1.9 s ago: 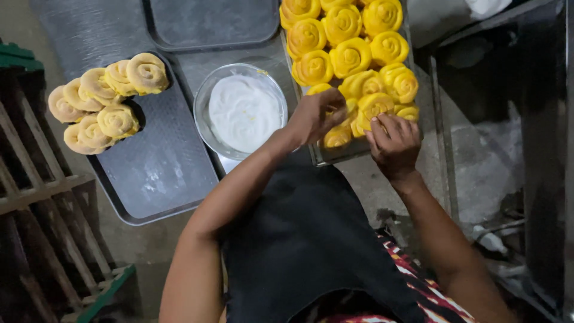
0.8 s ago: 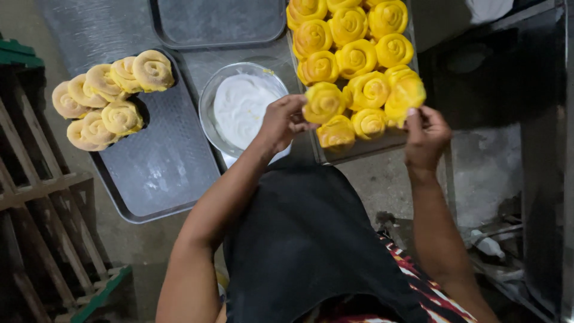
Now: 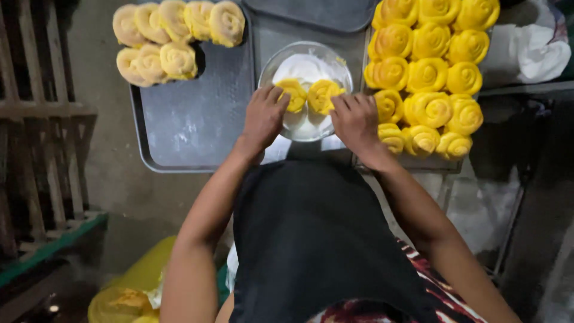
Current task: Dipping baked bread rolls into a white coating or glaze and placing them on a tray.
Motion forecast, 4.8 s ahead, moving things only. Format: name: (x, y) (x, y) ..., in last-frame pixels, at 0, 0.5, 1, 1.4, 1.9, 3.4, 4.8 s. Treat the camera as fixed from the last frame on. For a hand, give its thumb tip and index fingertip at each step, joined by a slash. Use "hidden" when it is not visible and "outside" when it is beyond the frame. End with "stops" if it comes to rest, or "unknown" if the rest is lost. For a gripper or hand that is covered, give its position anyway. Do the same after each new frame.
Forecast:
yellow spiral bread roll: (290, 94) (289, 94) (290, 96) (288, 90) (280, 84) (292, 104) (226, 77)
yellow spiral bread roll: (325, 96) (320, 99) (322, 98) (333, 92) (322, 96) (325, 94) (282, 77)
left hand: (283, 109)/(288, 93) (295, 113)/(293, 108) (296, 112)/(294, 106) (281, 95)/(281, 95) (271, 91)/(270, 90) (296, 125)/(292, 122) (213, 84)/(216, 86)
right hand: (329, 111)/(330, 98) (318, 122)/(318, 102) (318, 113)/(320, 99) (343, 95)/(344, 88) (316, 117)/(323, 98) (327, 111)/(322, 101) (291, 90)/(303, 75)

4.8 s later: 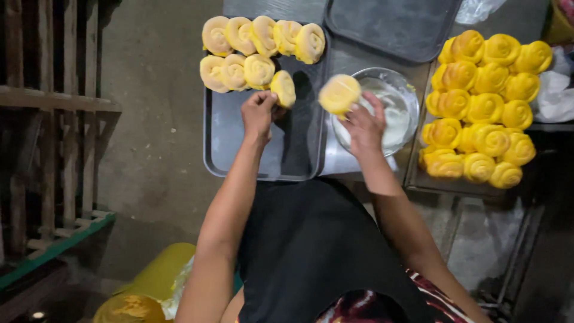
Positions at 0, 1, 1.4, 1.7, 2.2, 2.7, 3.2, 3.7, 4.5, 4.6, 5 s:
yellow spiral bread roll: (283, 89) (272, 76) (286, 69) stops
yellow spiral bread roll: (340, 94) (299, 79) (313, 72) stops
yellow spiral bread roll: (491, 140) (491, 140) (491, 140) (491, 140) (491, 140) (491, 140) (491, 140) (497, 145) (479, 148) (439, 130) (389, 113)
yellow spiral bread roll: (518, 148) (518, 148) (518, 148) (518, 148) (518, 148) (518, 148) (521, 153) (519, 154) (565, 153) outside (541, 128)
left hand: (275, 94)/(277, 96) (268, 96)/(266, 91) (261, 103)/(257, 93) (193, 146)/(183, 143) (212, 149)/(217, 151) (295, 133)/(285, 123) (509, 142)/(520, 134) (505, 138)/(505, 135) (473, 140)/(474, 137) (435, 125)/(435, 122) (389, 125)/(401, 113)
right hand: (355, 107)/(366, 95) (301, 97)/(305, 93) (299, 98)/(302, 94) (320, 150)/(321, 145) (335, 163)/(335, 154) (555, 163)/(561, 158) (535, 140)/(528, 136) (526, 147)/(522, 140) outside outside outside

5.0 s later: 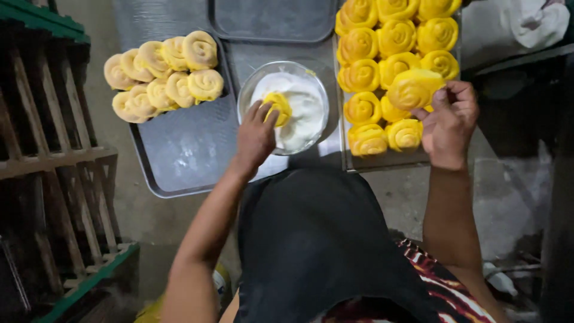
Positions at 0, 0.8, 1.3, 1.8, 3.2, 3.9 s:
yellow spiral bread roll: (276, 109) (287, 100) (295, 127) (247, 115) (226, 135) (227, 135)
yellow spiral bread roll: (415, 90) (394, 111) (377, 106) (296, 99) (287, 103) (270, 111)
left hand: (272, 123)/(278, 109) (283, 114)/(282, 111) (290, 149)/(293, 139) (238, 126)/(240, 121) (219, 146)/(221, 140) (220, 146)/(222, 142)
right hand: (439, 90)/(446, 85) (414, 113)/(417, 106) (399, 108)/(402, 103) (303, 107)/(304, 101) (286, 116)/(282, 103) (279, 124)/(262, 108)

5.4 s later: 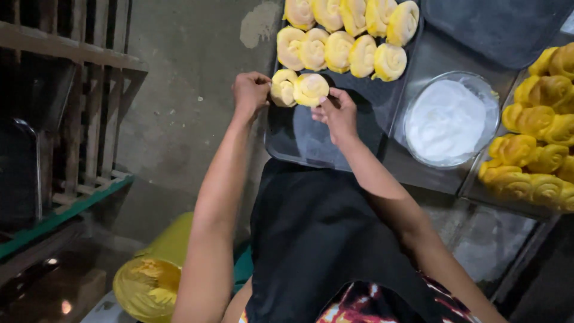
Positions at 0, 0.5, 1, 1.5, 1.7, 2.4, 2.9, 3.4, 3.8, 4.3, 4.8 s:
yellow spiral bread roll: (284, 88) (281, 88) (299, 91) stops
yellow spiral bread roll: (504, 179) (504, 179) (504, 179) (504, 179) (504, 179) (503, 171) (538, 176) (529, 177) (531, 165) (438, 129) (439, 125)
yellow spiral bread roll: outside outside outside outside outside outside outside outside outside (527, 137) (487, 126)
left hand: (269, 83)/(270, 81) (267, 86)/(270, 80) (260, 119)/(269, 101) (349, 107)/(353, 98) (463, 166)/(469, 159) (496, 179)/(496, 173) (558, 199)/(564, 188) (542, 209)/(543, 192) (534, 169)/(526, 166) (433, 147)/(433, 142) (446, 141)/(444, 133)
right hand: (322, 98)/(325, 91) (327, 106)/(329, 97) (378, 158)/(393, 148) (564, 214)/outside outside outside outside outside outside (534, 149)/(543, 134) (489, 144)/(489, 126)

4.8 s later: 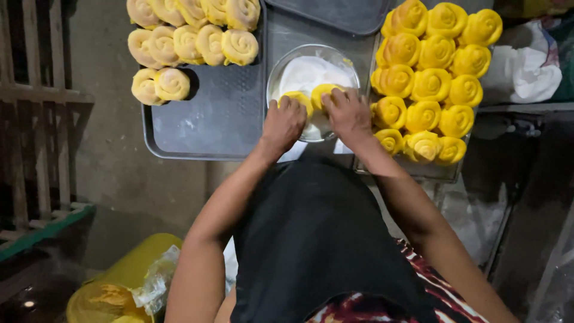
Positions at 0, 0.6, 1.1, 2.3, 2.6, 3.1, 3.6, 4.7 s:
yellow spiral bread roll: (296, 104) (299, 95) (301, 97) (287, 86) (292, 95) (289, 87) (296, 75) (208, 105)
yellow spiral bread roll: (327, 97) (334, 92) (331, 92) (330, 105) (330, 106) (330, 98) (343, 84) (309, 89)
left hand: (299, 118)/(297, 111) (300, 115)/(296, 112) (298, 108)/(296, 104) (274, 80)/(276, 79) (293, 113)/(291, 107) (309, 108)/(304, 102) (298, 86)/(292, 78) (207, 109)/(193, 103)
right hand: (333, 114)/(326, 96) (334, 115)/(328, 106) (332, 109)/(324, 98) (331, 122)/(326, 111) (331, 124)/(324, 116) (334, 117)/(324, 112) (347, 90)/(348, 82) (315, 97)/(325, 79)

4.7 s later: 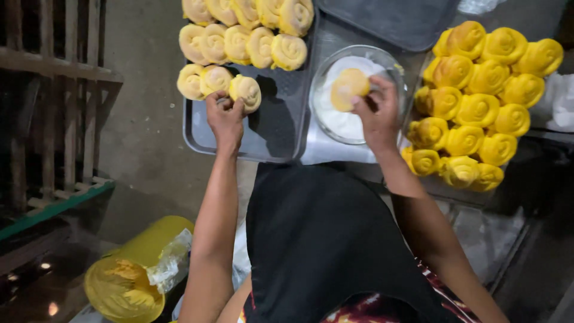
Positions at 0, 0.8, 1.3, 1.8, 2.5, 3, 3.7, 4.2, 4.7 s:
yellow spiral bread roll: (245, 93) (240, 87) (250, 87) (275, 87) stops
yellow spiral bread roll: (350, 90) (273, 93) (295, 90) stops
yellow spiral bread roll: (460, 171) (460, 171) (460, 171) (460, 171) (485, 165) (419, 109) (380, 98) (376, 103) (383, 106)
left hand: (243, 97)/(229, 90) (236, 95)/(233, 90) (241, 102)/(236, 91) (251, 129)/(245, 120) (221, 171)/(212, 163) (229, 181)/(223, 178) (219, 187)/(216, 191) (229, 191)/(226, 196) (235, 207)/(234, 208)
right hand: (354, 98)/(367, 81) (287, 104)/(291, 100) (296, 119)/(301, 113) (385, 154)/(384, 149) (496, 172)/(495, 171) (418, 116)/(427, 107) (373, 116)/(379, 102) (374, 120)/(380, 100) (378, 121)/(384, 94)

